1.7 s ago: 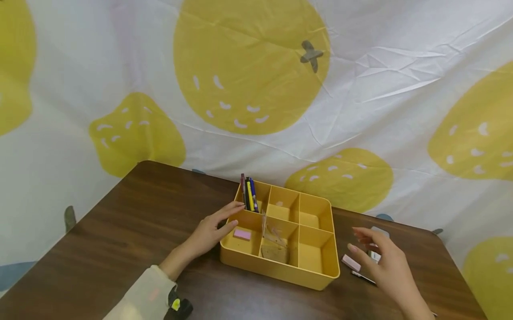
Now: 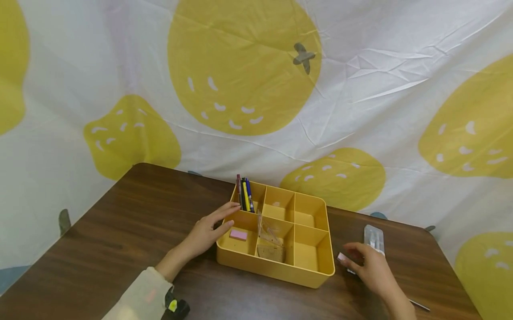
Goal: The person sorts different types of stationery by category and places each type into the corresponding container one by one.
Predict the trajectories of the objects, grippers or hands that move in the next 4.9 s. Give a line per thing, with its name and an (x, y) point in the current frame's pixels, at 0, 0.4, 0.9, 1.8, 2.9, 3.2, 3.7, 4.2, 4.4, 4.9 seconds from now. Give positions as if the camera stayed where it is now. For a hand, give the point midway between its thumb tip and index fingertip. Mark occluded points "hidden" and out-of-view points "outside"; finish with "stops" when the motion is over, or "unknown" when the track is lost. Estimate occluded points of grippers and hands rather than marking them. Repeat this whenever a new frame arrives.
pink eraser: (345, 260) (345, 259) (344, 259) (344, 259) (343, 242) (339, 235) (333, 231) (322, 229) (317, 227) (312, 224)
right hand: (339, 248) (339, 249) (338, 251) (338, 251) (337, 236) (333, 230) (328, 226) (317, 223) (314, 222) (308, 220)

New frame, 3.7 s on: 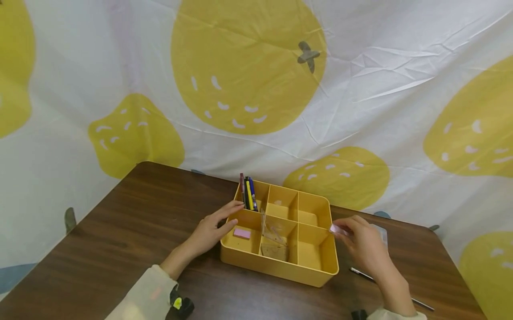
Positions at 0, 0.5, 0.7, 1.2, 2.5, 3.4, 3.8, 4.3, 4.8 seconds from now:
pink eraser: (338, 230) (326, 228) (322, 226) (316, 224) (284, 223) (257, 229) (249, 231) (243, 234) (240, 233)
right hand: (332, 225) (321, 223) (318, 222) (312, 219) (283, 220) (259, 226) (250, 228) (246, 230) (241, 231)

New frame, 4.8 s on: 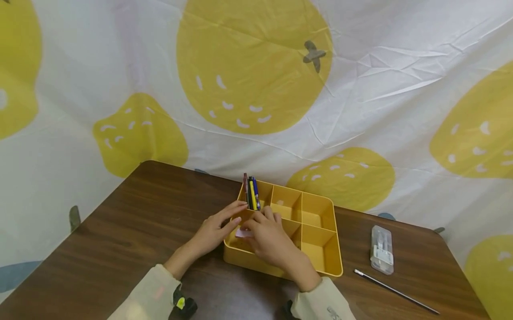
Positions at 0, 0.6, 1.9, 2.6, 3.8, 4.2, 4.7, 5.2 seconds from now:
right hand: (245, 231) (244, 231) (244, 231) (239, 231) (273, 221) (280, 223) (291, 227) (306, 231)

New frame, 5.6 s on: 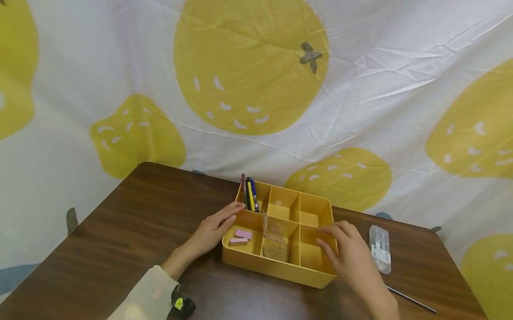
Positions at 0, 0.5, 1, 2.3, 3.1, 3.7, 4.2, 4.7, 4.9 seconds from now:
black pencil with white eraser tip: (395, 292) (395, 292) (395, 292) (395, 292) (392, 288) (397, 298) (365, 280) (366, 283) (367, 284)
right hand: (318, 234) (336, 235) (351, 241) (359, 262) (356, 268) (352, 270) (350, 269) stops

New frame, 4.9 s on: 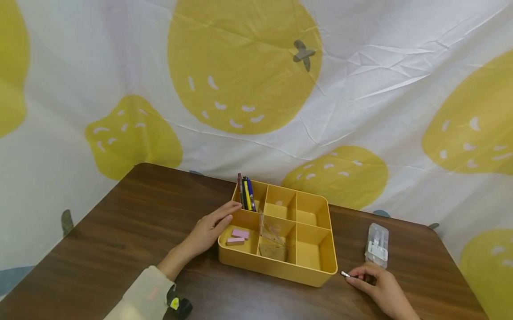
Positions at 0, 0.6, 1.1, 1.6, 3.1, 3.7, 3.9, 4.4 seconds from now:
black pencil with white eraser tip: (354, 278) (356, 277) (357, 246) (344, 232) (302, 190) (286, 175) (279, 173) (270, 164)
right hand: (345, 270) (349, 269) (351, 242) (341, 228) (301, 188) (286, 174) (279, 172) (270, 165)

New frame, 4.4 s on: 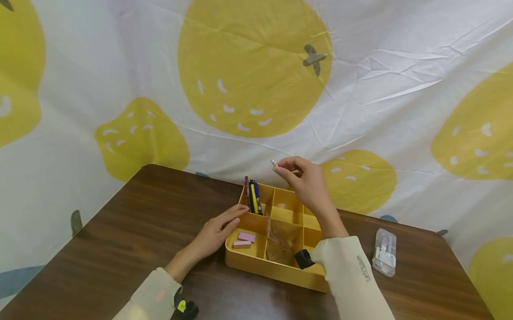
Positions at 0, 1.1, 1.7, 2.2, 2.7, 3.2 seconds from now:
black pencil with white eraser tip: (278, 167) (289, 190) (283, 197) (282, 198) stops
right hand: (278, 168) (280, 166) (279, 177) (281, 187) (281, 193) (282, 193)

